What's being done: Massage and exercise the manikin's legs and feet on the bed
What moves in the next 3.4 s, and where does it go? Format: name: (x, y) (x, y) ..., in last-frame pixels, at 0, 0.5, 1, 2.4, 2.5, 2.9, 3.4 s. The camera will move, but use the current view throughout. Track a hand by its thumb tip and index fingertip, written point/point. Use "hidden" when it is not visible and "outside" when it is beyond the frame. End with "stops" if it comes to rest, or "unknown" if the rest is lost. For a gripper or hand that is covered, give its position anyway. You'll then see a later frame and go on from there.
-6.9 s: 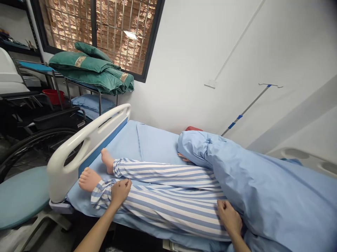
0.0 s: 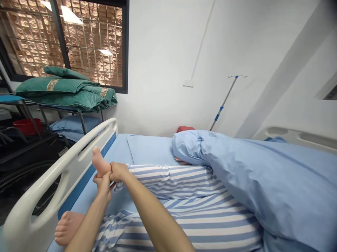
manikin leg in striped pajamas: (161, 179) (144, 174) (228, 198) stops
manikin leg in striped pajamas: (179, 228) (179, 228) (179, 228) (211, 216) (211, 217) (175, 225) (177, 233)
left hand: (114, 170)/(102, 171) (113, 181)/(108, 181) (106, 186)/(105, 182) unknown
right hand: (111, 176)/(111, 169) (109, 172)/(107, 165) (109, 204)/(110, 196) (121, 196)/(128, 169) (121, 196)/(128, 169) (89, 251)/(96, 223) (89, 247)/(95, 218)

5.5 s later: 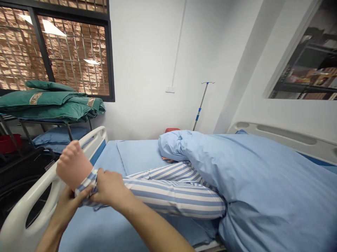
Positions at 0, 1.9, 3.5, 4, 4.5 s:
manikin leg in striped pajamas: (158, 173) (149, 183) (155, 162) (161, 156) (156, 160)
manikin leg in striped pajamas: (161, 196) (158, 212) stops
right hand: (92, 197)/(98, 177) (150, 191)/(150, 190) (155, 171)/(154, 168) (160, 168)/(159, 164) unknown

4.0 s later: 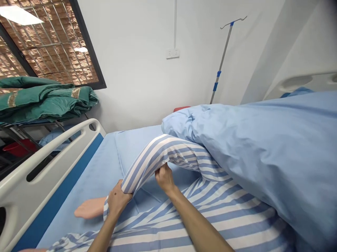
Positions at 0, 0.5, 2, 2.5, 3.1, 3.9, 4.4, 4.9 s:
manikin leg in striped pajamas: (164, 148) (157, 155) (164, 145) (150, 165) (157, 154) (170, 138) (157, 150) (148, 164)
left hand: (128, 192)/(126, 184) (102, 194)/(105, 184) (127, 189)/(126, 180) unknown

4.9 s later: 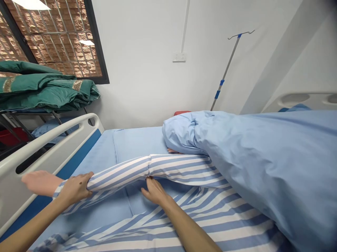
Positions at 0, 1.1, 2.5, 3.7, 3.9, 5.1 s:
manikin leg in striped pajamas: (150, 166) (144, 173) (134, 177) (135, 206) stops
manikin leg in striped pajamas: (155, 237) (155, 237) (155, 237) (161, 241) (157, 241) (187, 227)
right hand: (144, 188)/(145, 178) (143, 197)/(143, 189) (147, 198)/(143, 193) outside outside outside

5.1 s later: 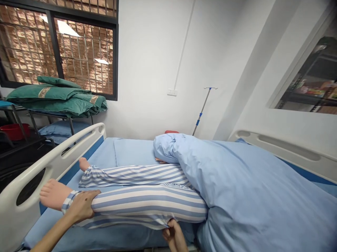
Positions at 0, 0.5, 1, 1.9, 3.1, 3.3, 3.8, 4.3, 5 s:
manikin leg in striped pajamas: (161, 201) (161, 201) (164, 192) (164, 195) (162, 188) (168, 180) (168, 186) (154, 201) (163, 187)
left hand: (90, 209)/(101, 193) (91, 207)/(102, 193) (114, 216)/(122, 198) (101, 205)/(111, 188) (110, 203)/(119, 185) (126, 208)/(130, 190) (122, 208)/(126, 191) (90, 197)/(105, 182) (110, 200)/(117, 181)
right hand: (168, 221)/(171, 226) (173, 221)/(170, 217) (179, 212)/(176, 204) (173, 214)/(174, 212) (178, 205)/(178, 204) (181, 200)/(182, 199) (178, 201)/(179, 200) (163, 219)/(164, 217) (177, 204)/(178, 204)

